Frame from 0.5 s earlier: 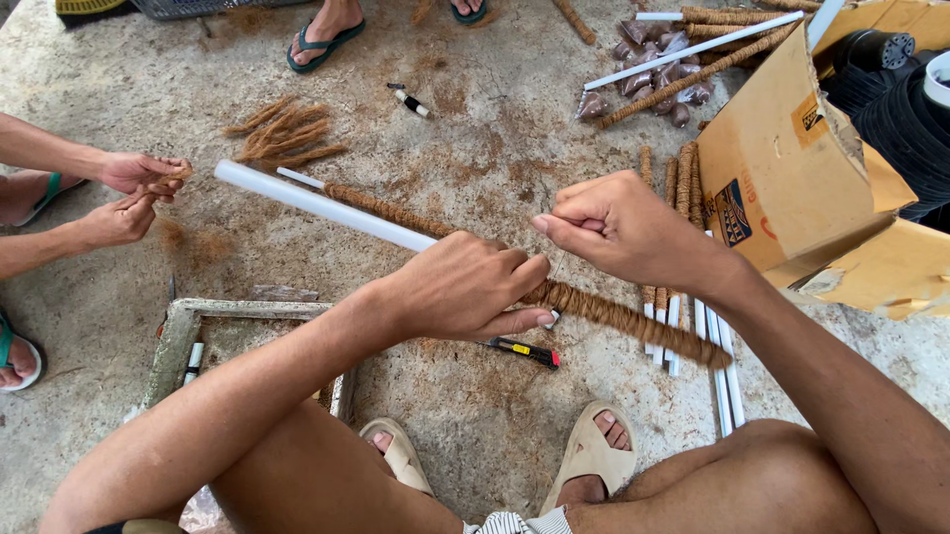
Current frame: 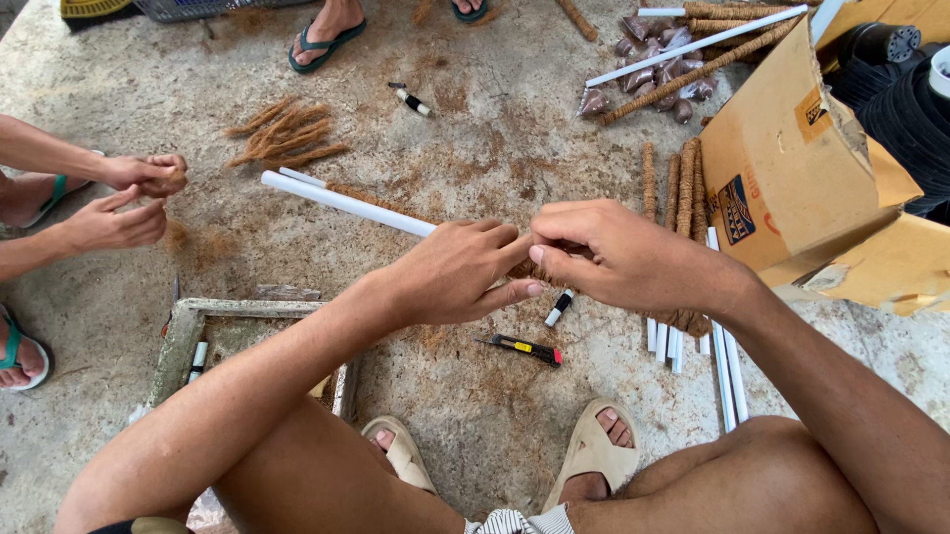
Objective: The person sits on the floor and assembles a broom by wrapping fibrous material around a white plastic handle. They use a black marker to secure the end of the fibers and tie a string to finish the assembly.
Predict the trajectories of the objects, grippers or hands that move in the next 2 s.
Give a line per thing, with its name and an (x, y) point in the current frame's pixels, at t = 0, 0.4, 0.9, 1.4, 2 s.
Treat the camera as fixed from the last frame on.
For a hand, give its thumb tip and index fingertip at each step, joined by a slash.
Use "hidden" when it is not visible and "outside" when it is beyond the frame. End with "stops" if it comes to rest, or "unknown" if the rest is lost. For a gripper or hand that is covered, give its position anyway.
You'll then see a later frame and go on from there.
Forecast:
white pole partly wrapped in coir fiber: (487, 252) (494, 260) (497, 266) (566, 329) (569, 335)
left hand: (536, 290)/(515, 259) (508, 287)/(508, 252) (506, 302)/(535, 215) (459, 382)/(469, 342) (485, 423)/(491, 397)
right hand: (538, 254)/(557, 258) (526, 272)/(573, 249) (549, 298)/(562, 279) (581, 354)/(593, 339) (594, 319)/(588, 298)

